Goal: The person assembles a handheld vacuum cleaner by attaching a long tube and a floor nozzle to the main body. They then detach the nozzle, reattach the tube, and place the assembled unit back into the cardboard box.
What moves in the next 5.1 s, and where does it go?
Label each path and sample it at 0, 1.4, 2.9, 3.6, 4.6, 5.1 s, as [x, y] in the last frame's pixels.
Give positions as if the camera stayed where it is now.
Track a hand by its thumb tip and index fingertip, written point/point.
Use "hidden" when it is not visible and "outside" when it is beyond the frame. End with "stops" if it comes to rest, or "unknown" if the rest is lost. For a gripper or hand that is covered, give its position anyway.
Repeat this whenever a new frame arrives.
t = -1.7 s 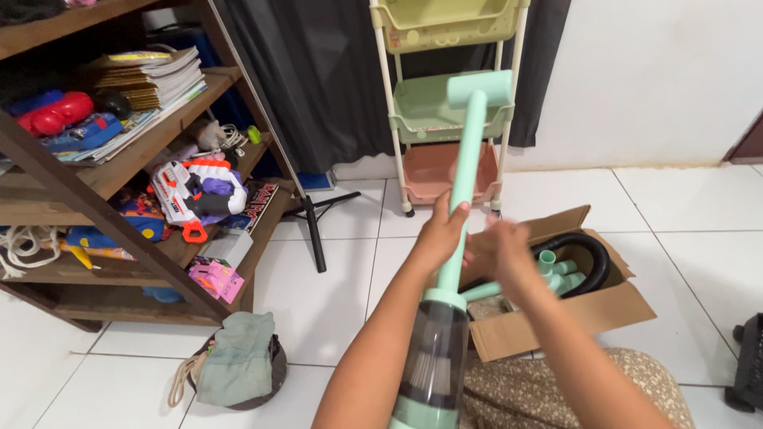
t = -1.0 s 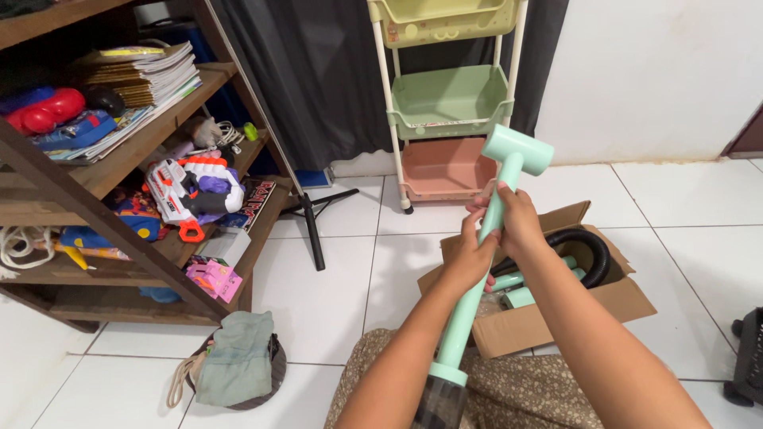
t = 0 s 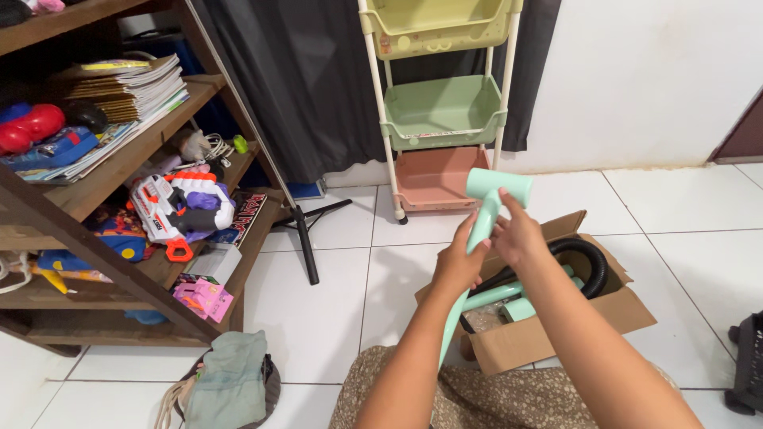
long mint extension tube: [460, 300] [477, 296] [470, 295] [474, 296] stops
mint T-shaped nozzle: [498, 188] [531, 178] [538, 225] [548, 269] [544, 270] [553, 247]
left hand: [489, 245]/[474, 213] [500, 251]/[489, 221] [498, 272]/[485, 247] [502, 274]/[490, 258] stops
right hand: [504, 194]/[496, 197] [541, 171]/[532, 180] [526, 236]/[532, 230] [541, 275]/[546, 274] [543, 275]/[542, 275] [553, 264]/[557, 259]

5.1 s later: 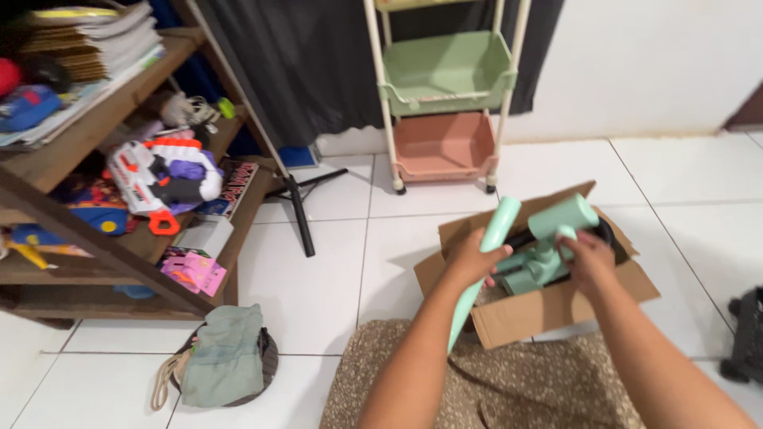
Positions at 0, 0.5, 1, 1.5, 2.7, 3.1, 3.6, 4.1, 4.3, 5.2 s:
mint handheld vacuum body: hidden hidden hidden hidden [420, 360] [447, 314] [462, 342] [447, 360] [459, 356] [489, 386]
long mint extension tube: [479, 274] [477, 272] [472, 270] [474, 272] [474, 252] [471, 153] [454, 166] [428, 180] [435, 158] [452, 178]
mint T-shaped nozzle: [563, 219] [541, 249] [499, 254] hidden [527, 320] stops
left hand: [511, 249]/[497, 235] [508, 250]/[496, 233] [502, 249]/[489, 237] [501, 250]/[488, 238] [454, 312]/[449, 315] [470, 230]/[464, 233] [463, 228]/[463, 237] [431, 229]/[447, 245] [438, 213]/[452, 228] [477, 218]/[474, 222]
right hand: [561, 236]/[565, 231] [554, 257]/[550, 231] [495, 276]/[497, 255] [492, 260]/[485, 267] [491, 205]/[471, 214] [469, 208]/[451, 221] [449, 228]/[440, 242] [425, 268]/[437, 252] [431, 262]/[431, 252] [458, 297]/[469, 266]

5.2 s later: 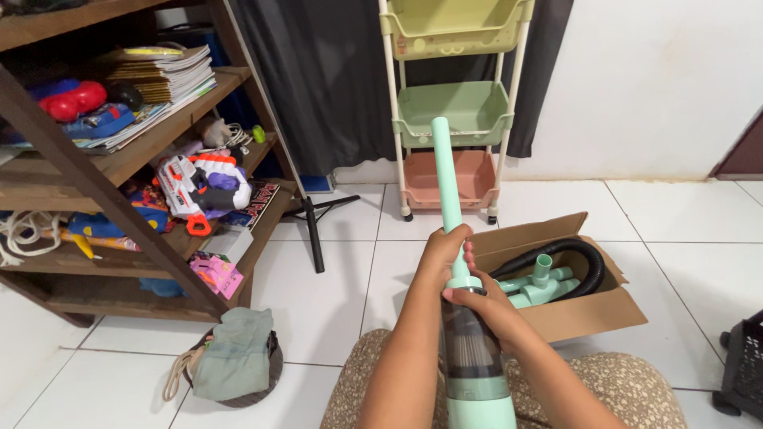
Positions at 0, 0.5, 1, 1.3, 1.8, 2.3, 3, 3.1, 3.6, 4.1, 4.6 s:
mint handheld vacuum body: [476, 375] [475, 376] [476, 381] [477, 381] [476, 380] [468, 380] [474, 370] [473, 359] [423, 336] [416, 359] [417, 360]
long mint extension tube: [449, 197] [453, 191] [451, 189] [456, 189] [455, 191] [448, 187] [468, 175] [473, 159] [498, 192] [487, 235] [479, 246]
left hand: [470, 230]/[468, 235] [472, 222]/[474, 230] [471, 227]/[466, 230] [477, 228]/[471, 231] [475, 233]/[472, 235] [475, 230]/[467, 229] [486, 209]/[481, 213] [482, 195]/[478, 205] [472, 236]/[447, 246] [463, 296]/[441, 291] [456, 306]/[441, 297]
right hand: [451, 292]/[462, 272] [452, 291]/[465, 269] [451, 291]/[457, 272] [454, 290]/[459, 272] [453, 291]/[462, 269] [440, 295]/[466, 266] [453, 278]/[464, 255] [457, 265]/[465, 244] [459, 249]/[446, 249] [465, 270]/[449, 276] [453, 280]/[444, 281]

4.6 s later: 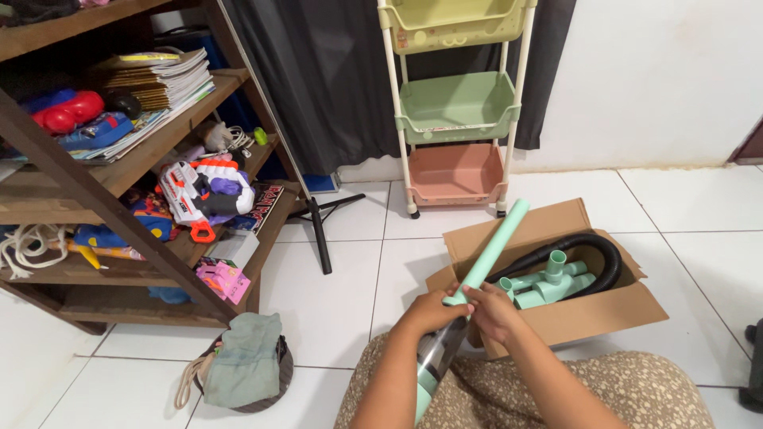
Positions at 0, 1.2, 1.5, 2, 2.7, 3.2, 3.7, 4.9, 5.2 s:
long mint extension tube: [494, 248] [491, 254] [490, 256] [490, 255] [490, 260] [489, 257] [491, 258] [501, 236] [509, 236]
left hand: [471, 311]/[455, 301] [468, 310]/[451, 314] [467, 310]/[451, 313] [468, 309]/[449, 309] [468, 309]/[454, 315] [467, 308]/[449, 311] [468, 309]/[455, 315] [475, 319]/[451, 303] [478, 322]/[459, 317]
right hand: [467, 284]/[458, 285] [467, 291]/[460, 290] [467, 291]/[461, 291] [467, 291]/[461, 292] [590, 334]/[555, 379] unknown

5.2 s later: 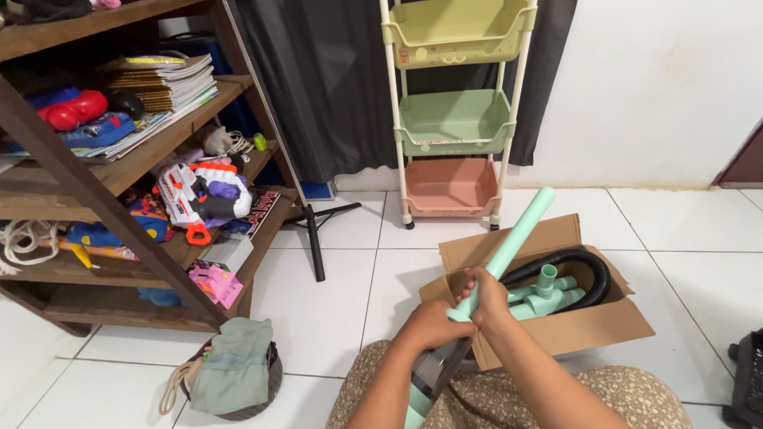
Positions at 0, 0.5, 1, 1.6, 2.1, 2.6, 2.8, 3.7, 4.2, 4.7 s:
mint handheld vacuum body: [427, 381] [451, 373] [467, 374] [424, 352] [429, 366] [429, 373] [430, 374] [430, 374] [425, 363] [451, 323]
long mint extension tube: [505, 251] [505, 196] [533, 209] [519, 237] [522, 270] [521, 254] [529, 250] [509, 249] [520, 280] [520, 280]
left hand: [472, 335]/[453, 330] [495, 283]/[489, 292] [498, 275]/[490, 285] [461, 280]/[451, 282] [455, 313]/[443, 304] [456, 316]/[442, 307] [456, 317]/[440, 310] [457, 317]/[435, 311] [452, 294]/[430, 293] [432, 218]/[432, 229]
right hand: [468, 268]/[473, 275] [479, 221]/[487, 228] [495, 208]/[499, 221] [492, 250]/[490, 252] [497, 287]/[499, 293] [492, 290]/[501, 286] [495, 287]/[508, 281] [480, 297]/[528, 269] [467, 277]/[480, 259] [455, 268]/[432, 277]

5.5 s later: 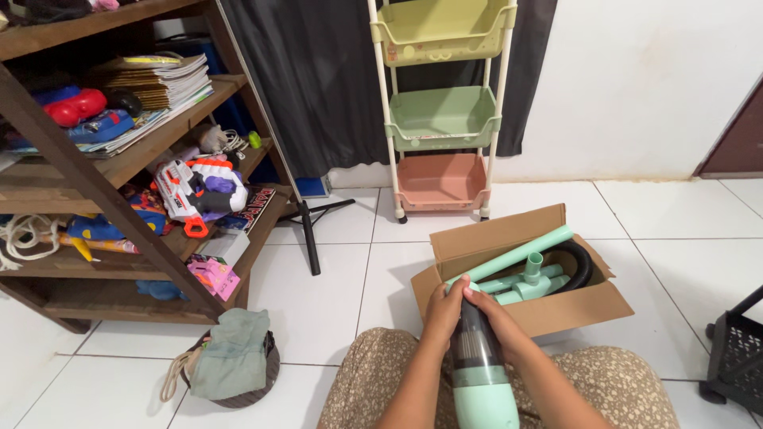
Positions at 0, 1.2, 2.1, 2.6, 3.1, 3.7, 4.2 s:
mint handheld vacuum body: [479, 373] [481, 244] [502, 281] [497, 282] [499, 284] [504, 284] [503, 289]
left hand: [465, 276]/[464, 291] [482, 311]/[457, 281] [507, 347]/[456, 285] [503, 349]/[454, 290] [513, 349]/[461, 285] [514, 353]/[464, 287] [506, 353]/[456, 292]
right hand: [469, 289]/[461, 298] [532, 160]/[510, 169] [511, 251]/[514, 237] [506, 252]/[508, 243] [510, 257]/[517, 229] [517, 259]/[526, 228] [517, 262]/[515, 248]

